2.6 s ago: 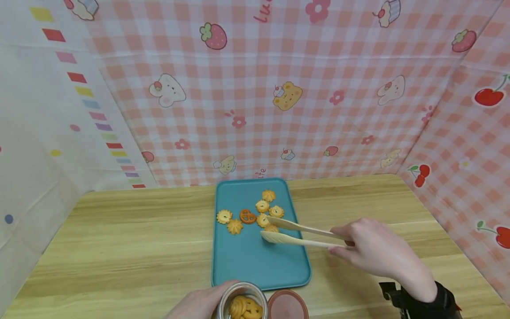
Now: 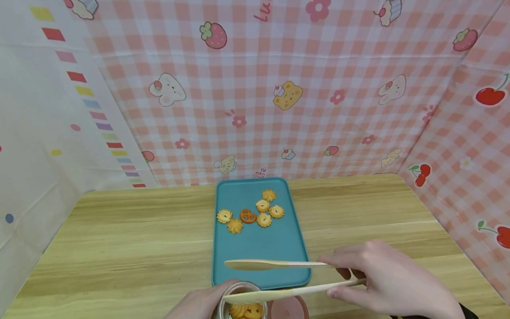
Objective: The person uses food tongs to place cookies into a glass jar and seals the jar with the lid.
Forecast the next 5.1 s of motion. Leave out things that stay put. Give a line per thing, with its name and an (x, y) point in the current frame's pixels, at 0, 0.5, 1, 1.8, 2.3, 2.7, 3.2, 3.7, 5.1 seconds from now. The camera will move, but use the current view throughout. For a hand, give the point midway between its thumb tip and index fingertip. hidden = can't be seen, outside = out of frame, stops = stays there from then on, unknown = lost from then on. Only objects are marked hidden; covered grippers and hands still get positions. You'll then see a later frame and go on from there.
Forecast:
cream food tongs: (293, 277) (293, 264) (297, 237) (306, 220) (307, 219) (307, 220) (308, 218) (305, 223) (297, 287)
pale flower cookie with dark center: (277, 212) (277, 212) (277, 212) (277, 212) (276, 211) (277, 211) (278, 209) (268, 213) (240, 302)
right hand: (317, 278) (315, 264) (314, 243) (323, 233) (320, 228) (320, 230) (321, 227) (322, 233) (323, 283)

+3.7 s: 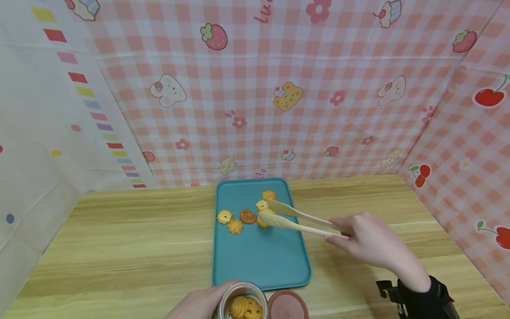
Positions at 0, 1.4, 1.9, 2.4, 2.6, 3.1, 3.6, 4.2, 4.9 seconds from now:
cream food tongs: (305, 223) (298, 287) (298, 287) (294, 274) (291, 259) (281, 238) (265, 229) (261, 231) (262, 233)
pale flower cookie with dark center: (268, 214) (240, 302) (240, 303) (249, 303) stops
right hand: (322, 234) (323, 283) (323, 284) (316, 269) (310, 258) (300, 244) (284, 236) (277, 236) (280, 238)

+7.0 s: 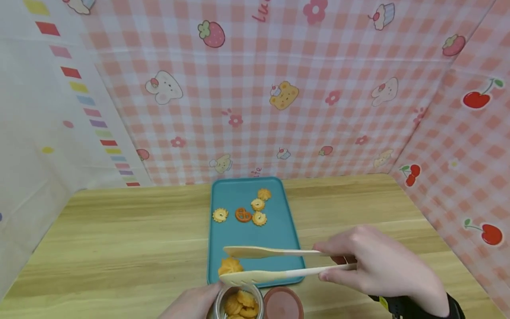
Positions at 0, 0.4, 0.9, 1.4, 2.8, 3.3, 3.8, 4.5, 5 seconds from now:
cream food tongs: (287, 263) (288, 278) (289, 282) (288, 273) (254, 223) (251, 222) stops
golden ridged cookie: (230, 269) (231, 289) (232, 293) (231, 309) hidden hidden hidden hidden hidden
right hand: (312, 263) (315, 276) (314, 278) (310, 272) (275, 235) (268, 232) (264, 233) (264, 231) (266, 229)

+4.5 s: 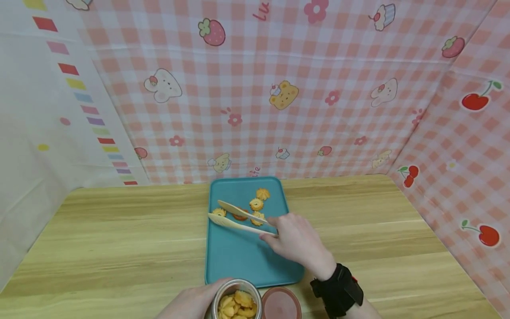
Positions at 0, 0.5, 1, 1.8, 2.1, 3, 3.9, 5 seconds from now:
cream food tongs: (245, 221) (249, 221) (259, 225) (285, 250) (290, 264) (291, 279) (285, 271) (274, 221)
pale flower cookie with dark center: (219, 214) (220, 216) (221, 219) (232, 254) (233, 275) (234, 298) (239, 309) (239, 309)
right hand: (262, 231) (264, 229) (277, 231) (310, 249) (316, 260) (319, 274) (306, 264) (293, 230)

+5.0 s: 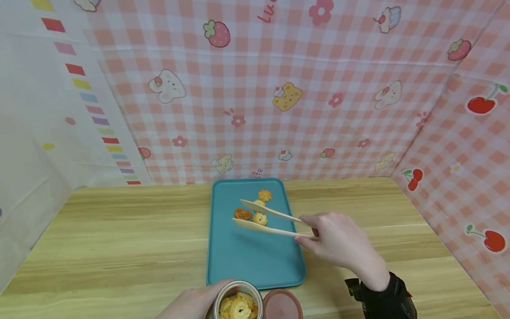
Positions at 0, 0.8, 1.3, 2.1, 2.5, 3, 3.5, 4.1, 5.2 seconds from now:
cream food tongs: (277, 222) (271, 223) (268, 225) (268, 225) (270, 226) (275, 229) (283, 246) (290, 272) (290, 280)
brown pretzel-shaped cookie: (243, 214) (243, 214) (238, 216) (240, 217) (239, 219) (235, 225) (232, 247) (232, 285) (231, 312)
right hand: (295, 232) (288, 234) (285, 237) (285, 234) (288, 235) (293, 237) (304, 248) (317, 267) (315, 274)

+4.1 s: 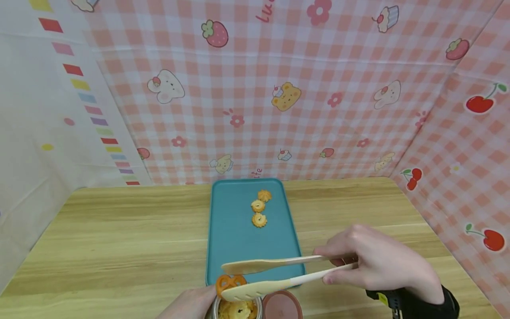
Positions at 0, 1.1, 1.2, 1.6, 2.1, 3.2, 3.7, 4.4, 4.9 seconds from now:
cream food tongs: (288, 272) (289, 280) (288, 274) (285, 255) (287, 235) (292, 224) (290, 224) (289, 225) (287, 228)
brown pretzel-shaped cookie: (231, 285) (230, 312) stops
pale flower cookie with dark center: (259, 220) (259, 220) (259, 220) (259, 220) (259, 220) (259, 220) (259, 220) (256, 221) (248, 225)
right hand: (316, 267) (314, 274) (313, 269) (306, 254) (307, 241) (309, 233) (308, 234) (309, 234) (303, 231)

